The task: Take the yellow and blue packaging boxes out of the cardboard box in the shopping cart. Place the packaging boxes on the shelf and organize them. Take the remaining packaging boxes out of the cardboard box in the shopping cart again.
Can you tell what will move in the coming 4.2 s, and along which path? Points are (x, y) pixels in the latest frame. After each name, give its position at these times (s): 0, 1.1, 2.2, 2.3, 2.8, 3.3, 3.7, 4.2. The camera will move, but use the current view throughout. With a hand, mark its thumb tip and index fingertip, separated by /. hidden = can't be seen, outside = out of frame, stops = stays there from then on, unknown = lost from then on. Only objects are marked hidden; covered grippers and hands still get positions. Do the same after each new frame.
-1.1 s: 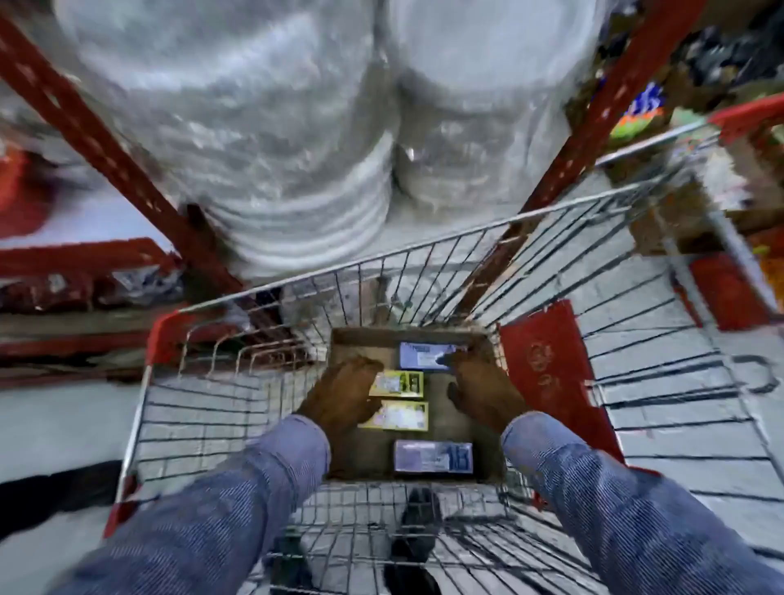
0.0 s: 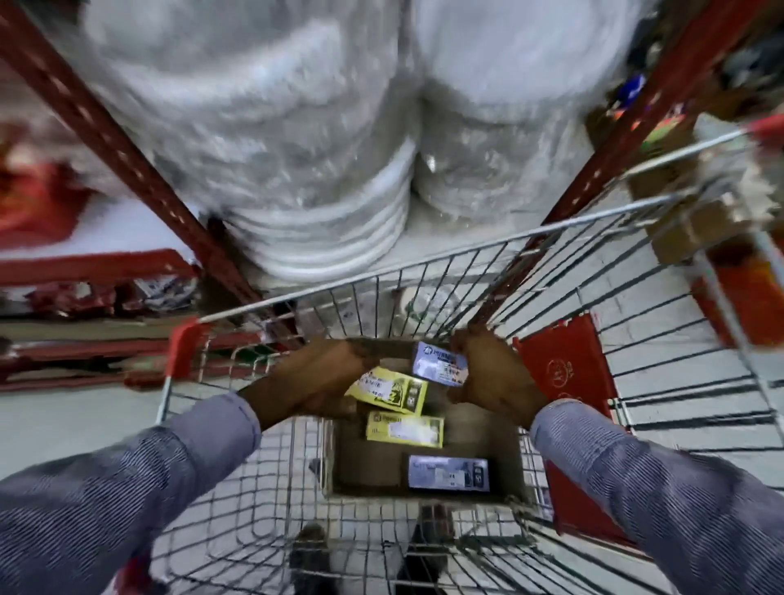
yellow packaging box: (404, 429) (404, 429) (404, 429) (404, 429) (404, 429) (404, 429) (415, 430) (383, 372)
blue packaging box: (448, 474) (448, 474) (448, 474) (448, 474) (448, 474) (448, 474) (440, 470) (448, 416)

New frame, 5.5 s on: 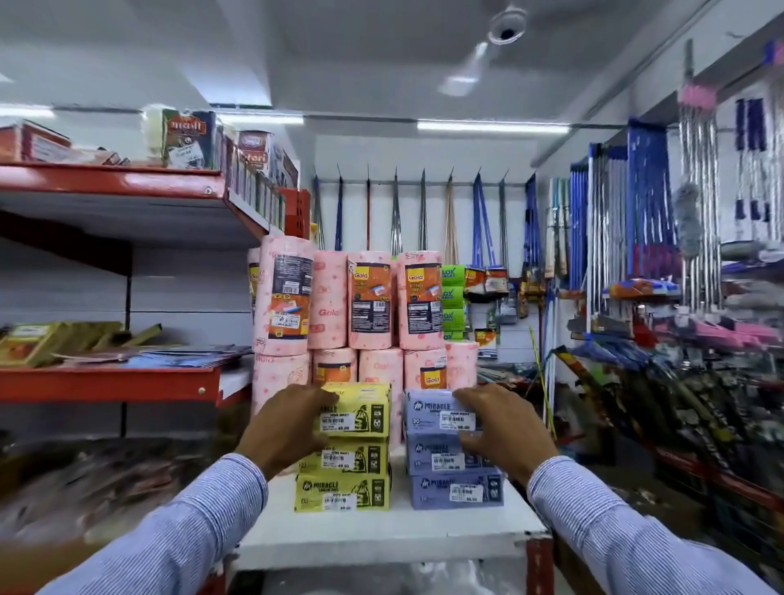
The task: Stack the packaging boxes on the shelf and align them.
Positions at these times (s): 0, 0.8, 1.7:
left hand: (337, 443)/(341, 408) (323, 424)/(343, 422) (433, 436)/(445, 401)
right hand: (456, 434)/(455, 398) (357, 450)/(351, 403) (477, 444)/(482, 398)

